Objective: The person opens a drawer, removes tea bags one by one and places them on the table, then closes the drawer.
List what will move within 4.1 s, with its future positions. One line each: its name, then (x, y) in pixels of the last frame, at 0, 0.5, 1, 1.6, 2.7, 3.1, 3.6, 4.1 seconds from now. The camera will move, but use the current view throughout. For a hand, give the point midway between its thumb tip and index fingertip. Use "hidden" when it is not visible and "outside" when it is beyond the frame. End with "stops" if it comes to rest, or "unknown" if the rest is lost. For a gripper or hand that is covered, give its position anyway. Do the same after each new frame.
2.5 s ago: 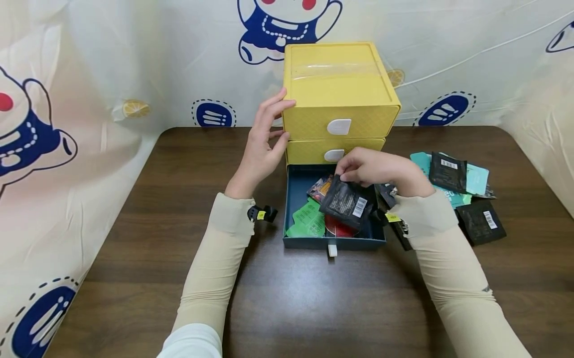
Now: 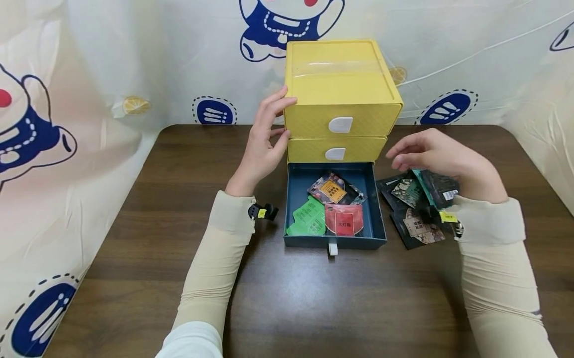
red and black tea bag: (344, 220) (344, 220) (344, 220) (343, 220) (343, 207) (363, 193) (427, 182) (454, 165)
right hand: (384, 158) (338, 174) (322, 189) (325, 203) (331, 186) (353, 173) (420, 159) (458, 147)

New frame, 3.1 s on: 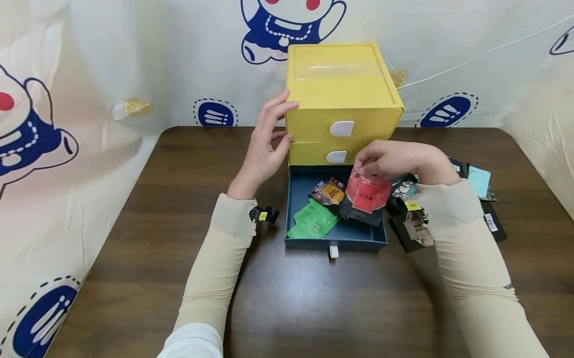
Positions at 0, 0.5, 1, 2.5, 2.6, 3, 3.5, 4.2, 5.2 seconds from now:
red and black tea bag: (365, 197) (427, 186) (455, 168) (440, 177) stops
right hand: (354, 176) (421, 162) (458, 151) (378, 158) (364, 162) (307, 181) (284, 200) (297, 213) (297, 200)

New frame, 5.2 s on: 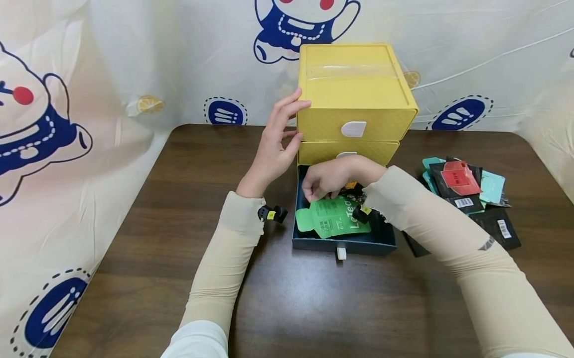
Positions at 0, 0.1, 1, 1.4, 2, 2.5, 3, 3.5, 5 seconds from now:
green LeTea packet: (333, 217) (334, 215) (437, 192) (461, 220) (453, 267) stops
tea bag with orange label: (351, 186) (351, 186) (351, 186) (351, 186) (351, 186) (351, 186) (351, 186) (334, 193) (341, 217)
right hand: (306, 200) (307, 197) (418, 167) (445, 195) (441, 193) (401, 178) (328, 185) (324, 191) (329, 195)

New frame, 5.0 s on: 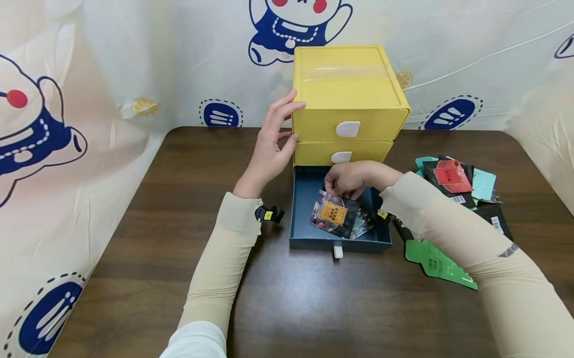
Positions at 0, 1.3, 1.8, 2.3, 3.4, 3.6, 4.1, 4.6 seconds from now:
tea bag with orange label: (335, 214) (426, 188) (470, 206) (469, 227) hidden hidden hidden hidden
floral tea bag with teal label: (361, 224) (361, 224) (361, 224) (361, 224) (361, 224) (361, 224) (349, 218) (350, 224)
right hand: (325, 195) (425, 167) (471, 192) (470, 213) (357, 174) (332, 185) (321, 201) (327, 209)

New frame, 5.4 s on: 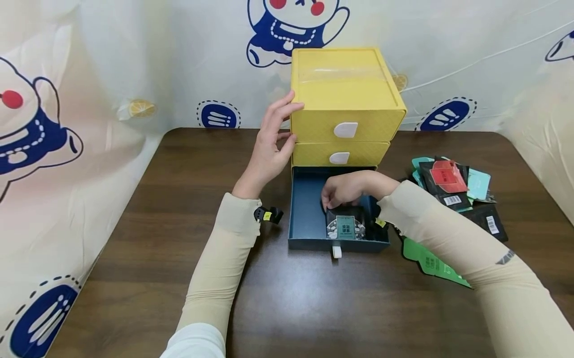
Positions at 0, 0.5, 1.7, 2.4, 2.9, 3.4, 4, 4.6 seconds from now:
dark blue drawer: (337, 208) (337, 208) (337, 208) (337, 208) (337, 208) (337, 208) (340, 189) (335, 174)
floral tea bag with teal label: (346, 224) (350, 218) (469, 221) (481, 235) stops
right hand: (321, 209) (323, 199) (449, 197) (438, 180) (362, 213) (327, 266) (335, 230) (326, 195)

